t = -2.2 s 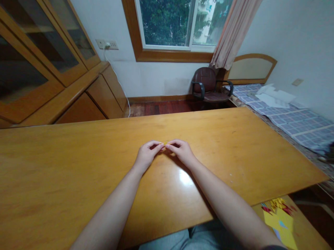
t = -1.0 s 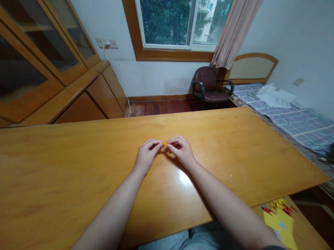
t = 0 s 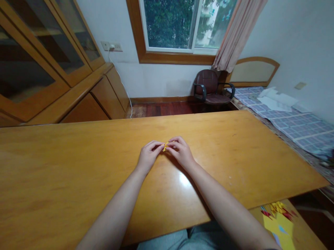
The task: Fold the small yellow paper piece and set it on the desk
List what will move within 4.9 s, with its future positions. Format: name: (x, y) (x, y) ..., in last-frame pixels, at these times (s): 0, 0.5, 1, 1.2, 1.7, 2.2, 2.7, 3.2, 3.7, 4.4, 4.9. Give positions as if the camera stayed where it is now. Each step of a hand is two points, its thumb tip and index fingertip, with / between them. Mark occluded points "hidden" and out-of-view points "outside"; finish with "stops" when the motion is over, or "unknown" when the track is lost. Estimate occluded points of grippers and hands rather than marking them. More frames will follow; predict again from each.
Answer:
small yellow folded paper: (165, 147) (167, 147) (167, 145) (167, 147) (167, 149) (169, 145) (180, 140) (225, 141) (236, 141) stops
left hand: (164, 146)/(165, 146) (166, 147)/(166, 146) (166, 148)/(166, 145) (165, 148)/(166, 145) (158, 146)/(161, 143) (159, 145)/(162, 144) (163, 147)/(165, 148) (164, 148)/(166, 149) (163, 146)/(165, 145) (175, 183)/(174, 158) (175, 183)/(174, 158)
right hand: (167, 148)/(166, 147) (168, 148)/(167, 148) (169, 147)/(168, 147) (169, 148)/(168, 149) (169, 149)/(169, 151) (172, 143)/(171, 145) (183, 140)/(181, 139) (228, 141)/(226, 141) (240, 142)/(238, 143) (178, 183)/(173, 159) (178, 183)/(174, 159)

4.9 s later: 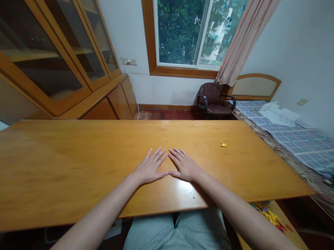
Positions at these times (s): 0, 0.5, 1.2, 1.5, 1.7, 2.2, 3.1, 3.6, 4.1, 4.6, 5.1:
small yellow folded paper: (224, 144) (224, 144) (224, 144) (224, 144) (224, 144) (224, 144) (224, 144) (224, 144) (224, 144) (222, 144) (290, 201)

